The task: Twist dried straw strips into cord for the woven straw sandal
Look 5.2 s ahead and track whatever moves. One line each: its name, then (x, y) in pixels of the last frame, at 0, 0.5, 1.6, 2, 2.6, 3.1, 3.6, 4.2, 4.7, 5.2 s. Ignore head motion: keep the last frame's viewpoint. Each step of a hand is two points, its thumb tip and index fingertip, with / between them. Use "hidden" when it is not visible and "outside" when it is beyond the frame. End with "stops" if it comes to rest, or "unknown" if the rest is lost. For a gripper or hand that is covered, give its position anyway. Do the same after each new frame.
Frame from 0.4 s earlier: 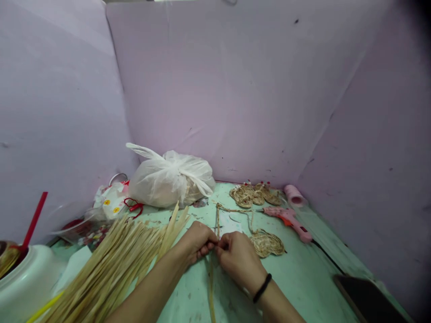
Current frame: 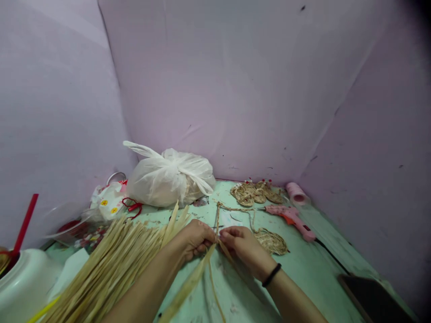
braided straw cord with loose ends: (217, 236) (217, 240) (219, 241) (218, 242) (219, 244) (219, 243) (220, 243) (219, 241) (216, 244) (224, 251)
left hand: (216, 240)/(210, 240) (214, 255)/(215, 260) (218, 247)/(216, 249) (218, 244)/(214, 245) (213, 254)/(213, 259) (215, 237)/(218, 242) (219, 251)/(216, 254) (217, 246)/(214, 247) (213, 258)/(214, 260) unknown
right hand: (222, 235)/(224, 243) (221, 245)/(223, 247) (227, 249)/(225, 254) (222, 248)/(225, 256) (221, 249)/(224, 251) (221, 248)/(224, 249) (225, 251)/(224, 252) (221, 250)/(225, 256) (221, 253)/(224, 256) (225, 256)/(226, 256)

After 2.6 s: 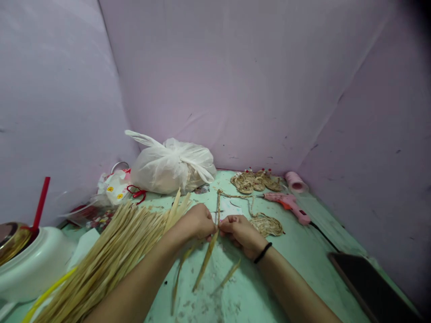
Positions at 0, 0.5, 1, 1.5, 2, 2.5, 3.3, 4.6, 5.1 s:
left hand: (213, 234)/(213, 238) (214, 219)/(218, 224) (218, 232)/(216, 234) (217, 227)/(214, 228) (213, 237)/(213, 238) unknown
right hand: (220, 230)/(224, 231) (221, 228)/(223, 229) (224, 232)/(224, 233) (221, 230)/(224, 236) (221, 234)/(223, 235) (224, 236)/(225, 235) (230, 236)/(230, 239) (222, 238)/(224, 237) (221, 238)/(222, 237)

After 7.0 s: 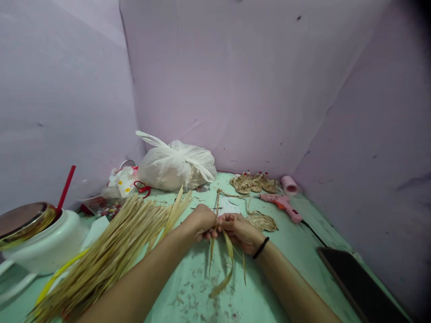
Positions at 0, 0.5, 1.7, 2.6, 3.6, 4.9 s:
left hand: (216, 221)/(219, 227) (214, 229)/(218, 232) (214, 229)/(214, 230) (218, 240)/(218, 238) (218, 233)/(213, 235) (213, 236)/(211, 238)
right hand: (216, 226)/(221, 226) (218, 230)/(217, 227) (216, 229)/(218, 230) (217, 232)/(220, 232) (224, 235)/(225, 239) (218, 233)/(220, 233)

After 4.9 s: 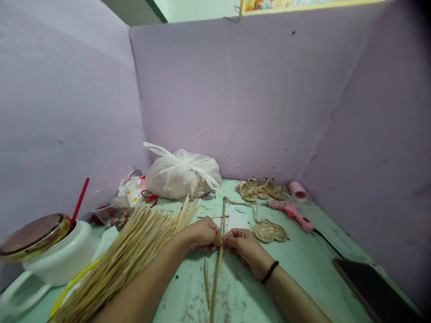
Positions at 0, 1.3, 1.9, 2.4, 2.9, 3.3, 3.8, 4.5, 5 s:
dried straw strip: hidden (187, 271) (185, 274) (181, 274) (181, 273) (178, 262) (193, 275) (214, 282) (241, 292)
left hand: (221, 246)/(220, 249) (213, 245)/(210, 247) (206, 239)/(207, 240) (207, 245)/(207, 246) (208, 244)/(207, 246) (205, 229)/(202, 231) (221, 242)/(221, 242) (221, 243)/(221, 245) (228, 243)/(221, 244)

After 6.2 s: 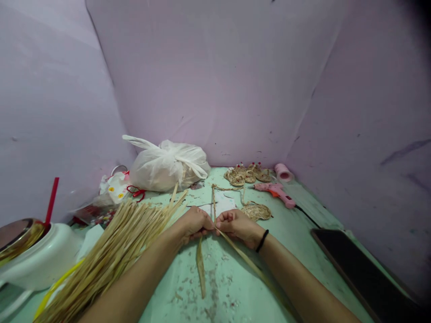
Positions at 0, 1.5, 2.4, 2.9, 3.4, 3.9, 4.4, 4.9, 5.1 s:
right hand: (216, 228)/(218, 230) (218, 231)/(219, 235) (209, 227)/(215, 232) (218, 232)/(216, 235) (212, 241)/(214, 250) (211, 227)/(214, 233) (207, 228)/(212, 232) stops

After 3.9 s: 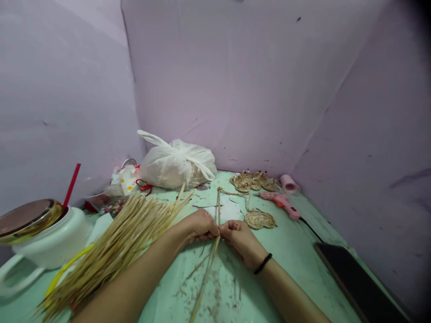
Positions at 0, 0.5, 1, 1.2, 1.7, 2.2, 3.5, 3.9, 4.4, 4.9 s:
dried straw strip: hidden hidden (167, 219) (168, 221) (185, 245) (180, 262) (226, 279) (247, 280) (241, 287) (249, 284)
right hand: (217, 228)/(220, 235) (214, 228)/(218, 233) (214, 228)/(217, 231) (215, 228)/(217, 231) (215, 227)/(218, 230) (215, 227)/(218, 230) (218, 230)/(220, 233) (220, 232)/(223, 233) (226, 238)/(229, 243) (224, 232)/(228, 242)

